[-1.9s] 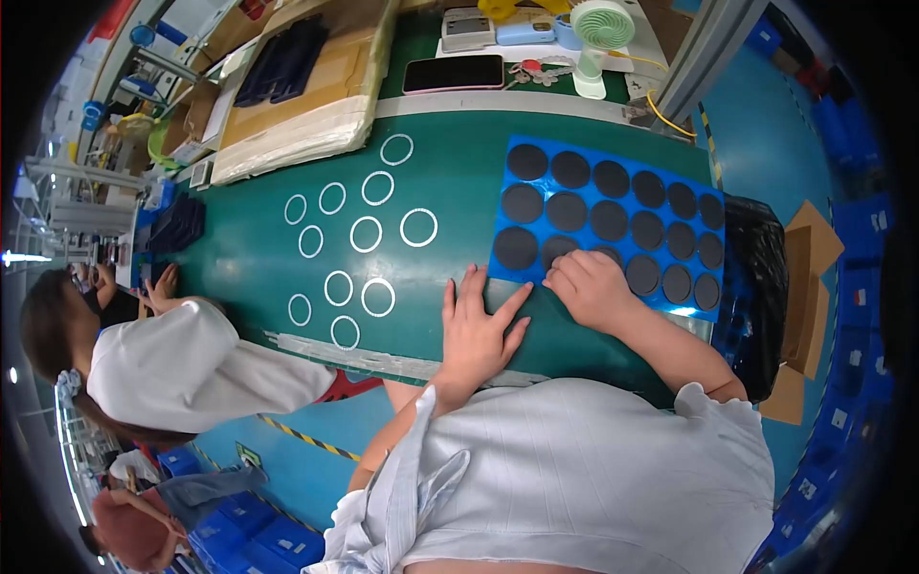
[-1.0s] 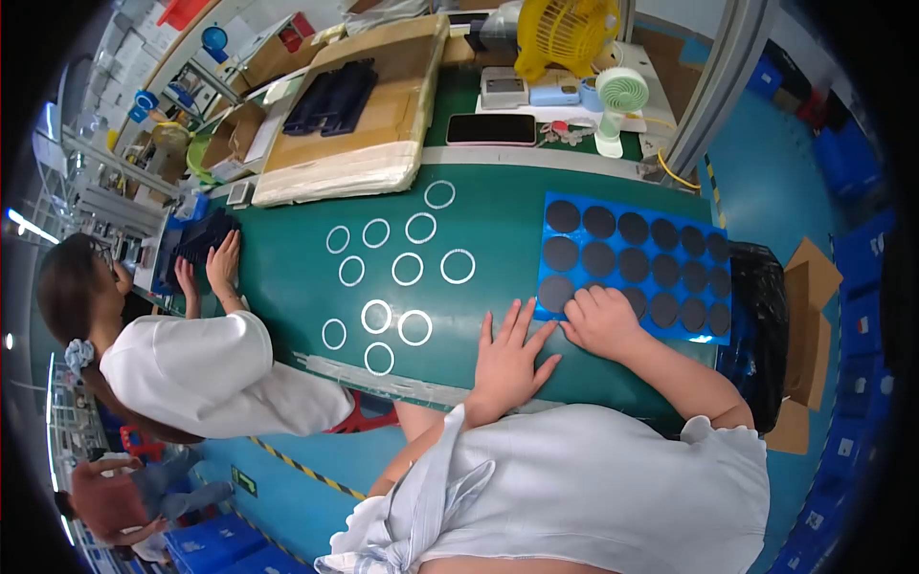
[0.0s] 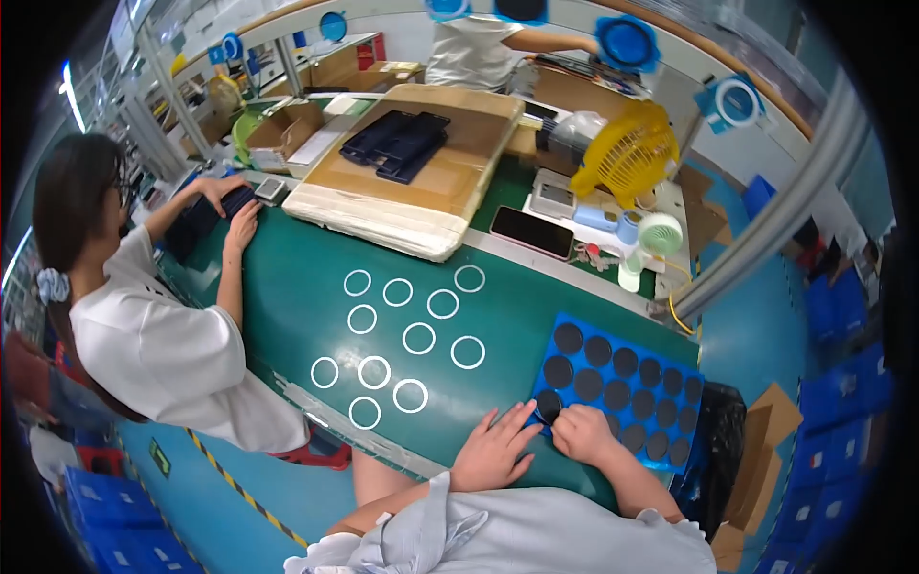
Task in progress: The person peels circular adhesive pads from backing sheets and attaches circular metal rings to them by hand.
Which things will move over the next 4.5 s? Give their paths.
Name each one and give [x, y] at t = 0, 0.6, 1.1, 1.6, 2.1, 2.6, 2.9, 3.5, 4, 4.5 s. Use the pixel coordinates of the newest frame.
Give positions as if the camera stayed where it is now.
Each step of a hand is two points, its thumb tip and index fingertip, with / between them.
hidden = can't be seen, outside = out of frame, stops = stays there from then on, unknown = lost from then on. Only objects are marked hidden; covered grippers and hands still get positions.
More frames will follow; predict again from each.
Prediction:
blue backing sheet with black pads and rings: [619, 393] [639, 381] [741, 383] [777, 432] [803, 434] [752, 457] [740, 421] [297, 506] [349, 538] [360, 494]
left hand: [529, 454]/[536, 425] [531, 458]/[549, 429] [534, 459]/[551, 429] [535, 467]/[553, 432] [588, 476]/[614, 460] [605, 437]/[623, 419] [606, 451]/[611, 387] [301, 567]/[301, 560] outside [377, 534]/[350, 523]
right hand: [557, 432]/[563, 430] [671, 389]/[675, 395] [793, 421]/[779, 434] [854, 423]/[850, 418] unknown

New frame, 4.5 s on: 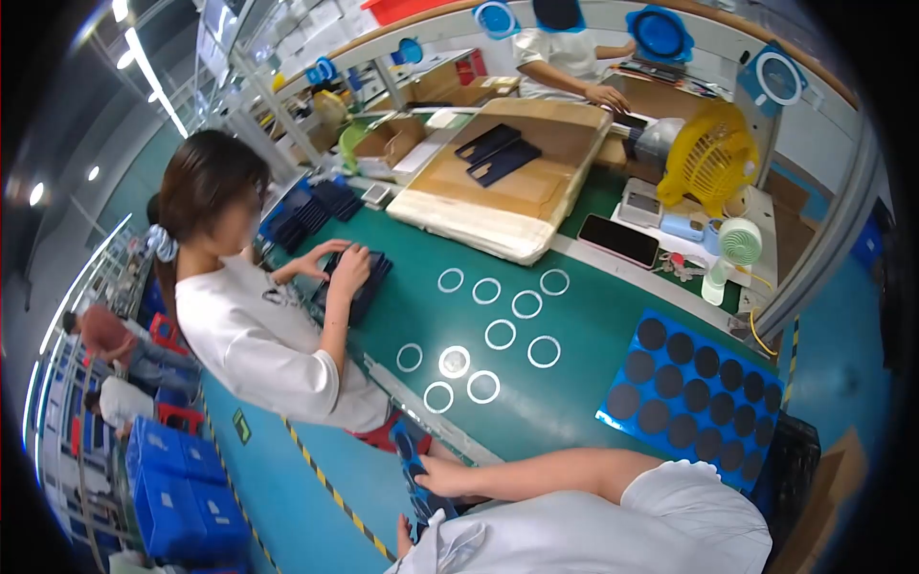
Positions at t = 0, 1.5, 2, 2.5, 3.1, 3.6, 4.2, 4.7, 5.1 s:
blue backing sheet with black pads and rings: [419, 476] [410, 449] [407, 448] [415, 458] stops
left hand: [426, 520]/[404, 505] [433, 477]/[408, 462] [438, 475]/[404, 462] [437, 486]/[403, 471] stops

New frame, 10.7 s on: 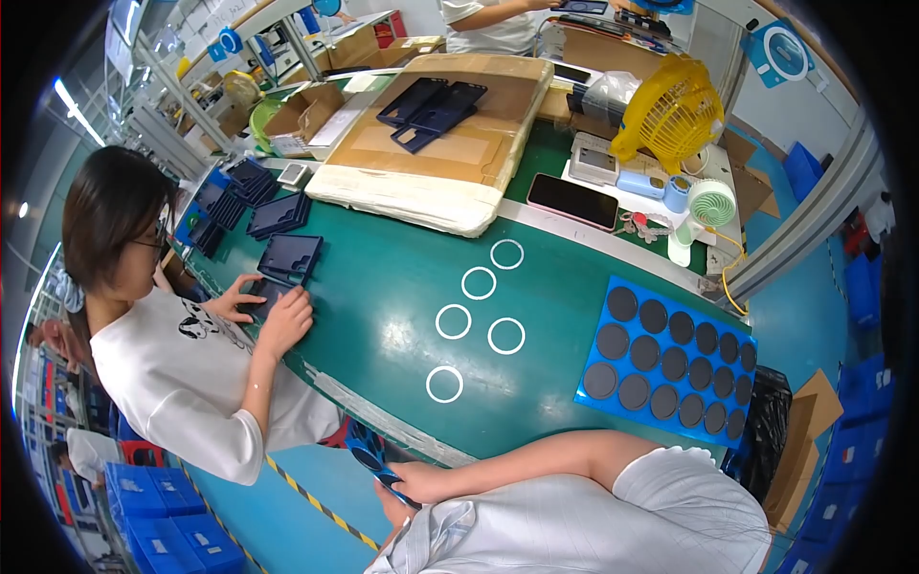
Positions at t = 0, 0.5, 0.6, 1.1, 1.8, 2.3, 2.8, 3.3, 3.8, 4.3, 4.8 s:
blue backing sheet with black pads and rings: [375, 462] [373, 462] [373, 462] [375, 462] [359, 464] [338, 555] [326, 567] [337, 529] [344, 506] [338, 506] [342, 495]
silver metal ring: hidden hidden hidden hidden hidden hidden hidden [326, 518] [389, 327] [357, 326] hidden
left hand: [415, 484]/[376, 473] [415, 483]/[376, 471] [415, 483]/[376, 470] [414, 484]/[376, 472] [412, 504]/[393, 488] [323, 568]/[319, 566] [295, 565]/[327, 567] [322, 537]/[349, 536] [319, 540]/[342, 535] [316, 542]/[339, 536] [314, 530]/[336, 524]
right hand: [394, 487]/[385, 475] [394, 487]/[387, 476] [393, 486]/[388, 478] [395, 487]/[386, 476] [383, 514]/[369, 497] [334, 526]/[327, 525] [316, 551]/[291, 541] [339, 518]/[321, 506] [393, 309]/[384, 306] [393, 348]/[376, 316] [442, 395]/[433, 332]

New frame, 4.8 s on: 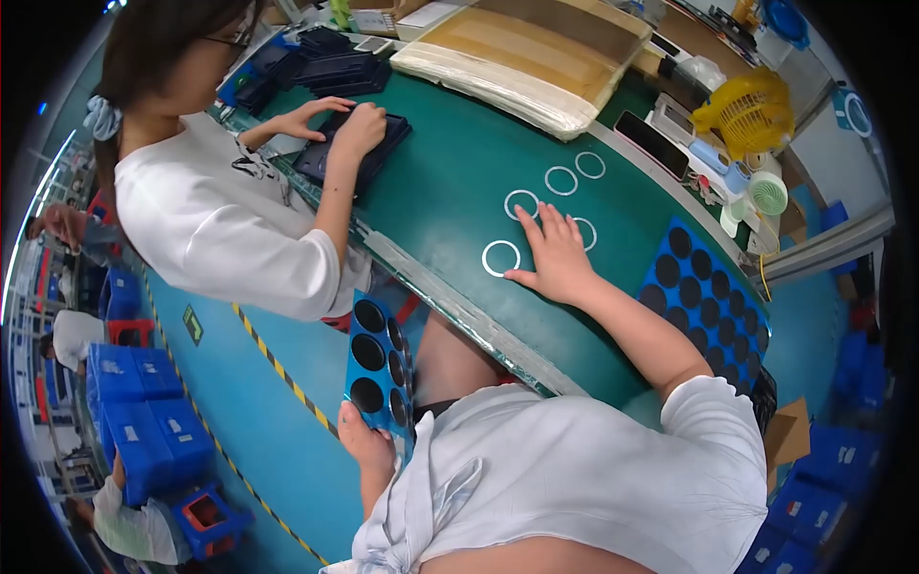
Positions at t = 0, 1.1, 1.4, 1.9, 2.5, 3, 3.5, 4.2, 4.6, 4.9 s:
blue backing sheet with black pads and rings: [381, 366] [379, 363] [380, 364] [375, 359] [374, 357] [372, 355] [372, 353] [382, 367] [375, 394] [399, 409]
silver metal ring: [590, 165] [590, 165] [590, 165] [570, 163] [486, 116] [483, 119] stops
silver metal ring: [561, 181] [561, 181] [561, 181] [557, 184] [461, 150] [462, 151] hidden hidden hidden hidden
silver metal ring: [579, 234] [579, 234] [579, 234] [561, 232] [469, 185] [468, 177] hidden hidden hidden hidden
silver metal ring: [501, 258] [424, 209] stops
left hand: [339, 405]/[365, 401] [339, 403]/[363, 401] [336, 405]/[361, 403] [336, 393]/[361, 392] [336, 397]/[360, 393] [335, 394]/[360, 394] [334, 393]/[357, 392] [363, 429]/[390, 430] [312, 457]/[343, 442] [375, 451]/[370, 456]
right hand: [511, 274]/[522, 207] [435, 218]/[437, 196] [449, 221]/[447, 202] [561, 239]/[554, 184] [468, 192]/[460, 139] [469, 182]/[466, 120] [495, 127]/[493, 115] [381, 334]/[363, 298] [395, 305]/[387, 316] [397, 317]/[394, 326]

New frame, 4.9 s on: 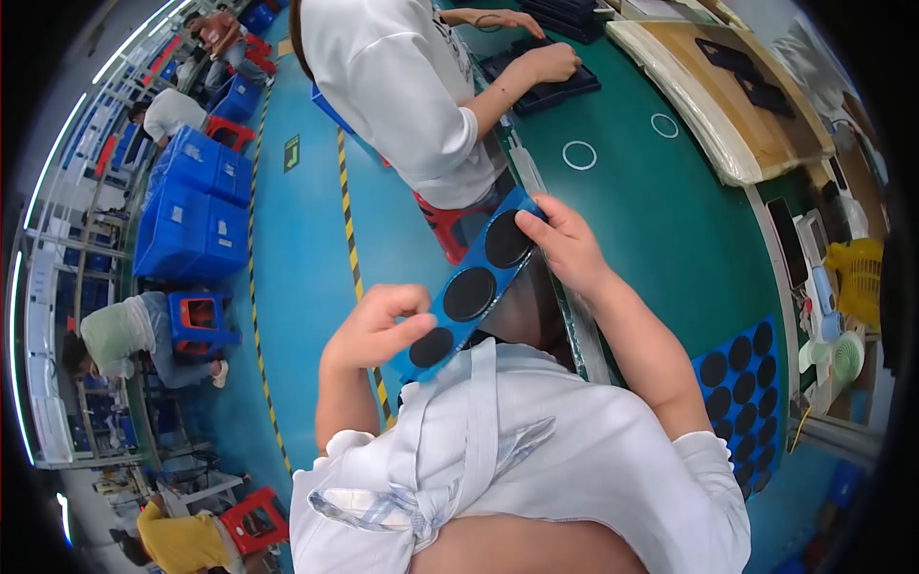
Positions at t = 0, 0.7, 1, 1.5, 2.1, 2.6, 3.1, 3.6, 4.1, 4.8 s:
blue backing sheet with black pads and rings: [468, 296] [479, 282] [493, 278] [498, 271] [534, 278] [519, 290] [524, 288] [518, 294] [495, 285] [479, 262]
silver metal ring: hidden [486, 228] [493, 250] [641, 187] [641, 170] stops
silver metal ring: hidden hidden hidden hidden hidden hidden [520, 260] [614, 216] [596, 196] [596, 196]
left hand: [421, 317]/[408, 324] [456, 277]/[478, 281] [464, 276]/[489, 272] [479, 271]/[499, 275] [542, 311]/[519, 325] [493, 258]/[510, 278] [505, 265]/[518, 283] [484, 263]/[505, 269] [452, 244]/[477, 235] [429, 227]/[449, 232]
right hand: [521, 215]/[510, 222] [467, 311]/[469, 248] [498, 299]/[484, 245] [653, 179]/[644, 170] [545, 197]/[537, 215] [539, 244]/[542, 210] [524, 283]/[518, 235] [625, 208]/[615, 193] [585, 231]/[588, 195] [509, 308]/[503, 258]

